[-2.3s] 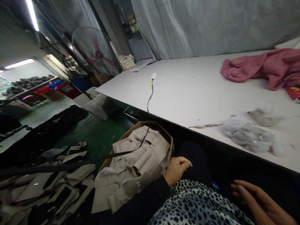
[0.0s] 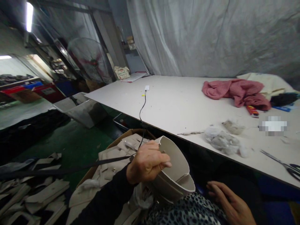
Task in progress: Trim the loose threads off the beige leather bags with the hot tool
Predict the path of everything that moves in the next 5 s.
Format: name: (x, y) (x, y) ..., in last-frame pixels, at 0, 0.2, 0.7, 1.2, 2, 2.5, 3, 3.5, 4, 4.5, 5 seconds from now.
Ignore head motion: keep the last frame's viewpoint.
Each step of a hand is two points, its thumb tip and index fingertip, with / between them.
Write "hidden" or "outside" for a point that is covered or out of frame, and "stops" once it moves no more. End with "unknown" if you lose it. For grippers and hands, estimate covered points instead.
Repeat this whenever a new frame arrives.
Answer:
beige leather bag: (169, 175) (175, 174) (186, 172) (182, 160) (190, 166) (205, 184) (230, 212) (207, 189) (196, 183) (195, 181) (188, 181)
left hand: (171, 163)/(170, 163) (183, 161)/(169, 163) (190, 176)/(181, 171) (181, 157)/(173, 156) unknown
right hand: (213, 188)/(207, 184) (218, 186)/(212, 181) (204, 175)/(198, 168) (194, 168)/(195, 151) (208, 168)/(201, 163) unknown

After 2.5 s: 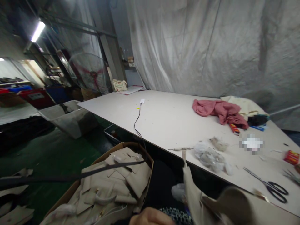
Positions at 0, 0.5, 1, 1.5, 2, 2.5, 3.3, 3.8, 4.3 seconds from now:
beige leather bag: (194, 204) outside (195, 211) (185, 204) (184, 202) (177, 202) (167, 223) (168, 221) (171, 218)

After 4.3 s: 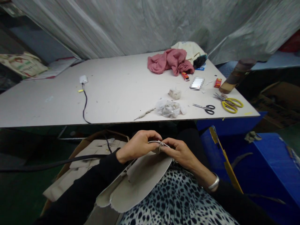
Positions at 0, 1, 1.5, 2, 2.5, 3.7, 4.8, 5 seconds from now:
beige leather bag: (138, 178) (147, 173) (155, 164) (155, 157) (158, 149) (163, 145) (161, 150) (161, 151)
white-wrapped hot tool: (144, 114) (144, 114) (144, 114) (141, 115) (193, 96) (182, 107) (192, 126) (191, 126)
left hand: (159, 145)/(162, 142) (164, 142)/(165, 145) (160, 140)/(161, 143) (160, 140)/(161, 140) (164, 137)/(164, 138) (169, 135)/(170, 137) (172, 136)/(173, 136) (172, 136)/(173, 137)
right hand: (161, 147)/(158, 148) (166, 139)/(170, 144) (155, 119)/(154, 118) (145, 110)/(144, 113) (185, 93)/(185, 95) (174, 104)/(173, 105) (177, 127)/(178, 130) (177, 127)/(177, 130)

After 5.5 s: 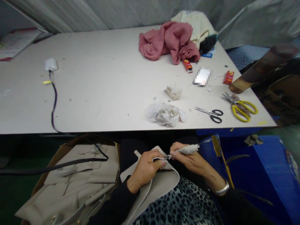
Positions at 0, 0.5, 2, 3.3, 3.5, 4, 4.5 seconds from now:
beige leather bag: (152, 186) (151, 183) (148, 190) (145, 200) (122, 197) (117, 163) (120, 175)
white-wrapped hot tool: (188, 149) (191, 122) (184, 150) (188, 171) (196, 173) (167, 181) (151, 162)
left hand: (166, 163)/(167, 165) (159, 155)/(158, 158) (160, 159)/(160, 161) (154, 160)/(153, 162) (123, 142)/(121, 142) (85, 175)/(83, 175) (89, 188)/(88, 190)
right hand: (171, 153)/(172, 159) (178, 117)/(177, 119) (167, 152)/(167, 156) (173, 156)/(170, 153) (179, 153)/(177, 153) (155, 174)/(158, 166) (143, 163)/(149, 156)

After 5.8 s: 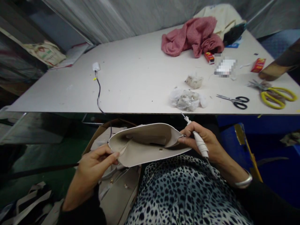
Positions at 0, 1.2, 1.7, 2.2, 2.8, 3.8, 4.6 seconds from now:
beige leather bag: (148, 145) (162, 163) (174, 144) (177, 142) (172, 147) (171, 149) (172, 146)
white-wrapped hot tool: (199, 142) (199, 136) (219, 113) (211, 102) (196, 97) (210, 118) (210, 101)
left hand: (120, 154)/(114, 162) (183, 138)/(183, 134) (186, 122)/(183, 126) (187, 131)/(185, 132) (185, 130)/(183, 131) (187, 131)/(186, 133) (181, 125)/(177, 127)
right hand: (179, 141)/(187, 138) (182, 133)/(188, 131) (205, 104)/(202, 104) (198, 97)/(196, 100) (187, 96)/(187, 97) (193, 120)/(193, 125) (199, 97)/(197, 99)

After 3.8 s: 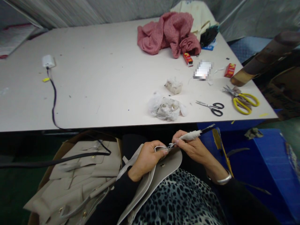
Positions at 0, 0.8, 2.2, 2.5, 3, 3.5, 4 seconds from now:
white-wrapped hot tool: (191, 136) (190, 115) (188, 123) (182, 122) (196, 132) (183, 147) (175, 149)
left hand: (168, 151)/(167, 152) (162, 144)/(158, 144) (165, 139)/(162, 139) (166, 140)/(162, 140) (164, 141)/(160, 141) (165, 143)/(161, 142) (164, 146)/(162, 144)
right hand: (174, 139)/(174, 144) (179, 111)/(177, 112) (174, 126)/(171, 133) (169, 126)/(168, 134) (181, 129)/(176, 132) (167, 144)/(170, 137) (160, 151)/(165, 142)

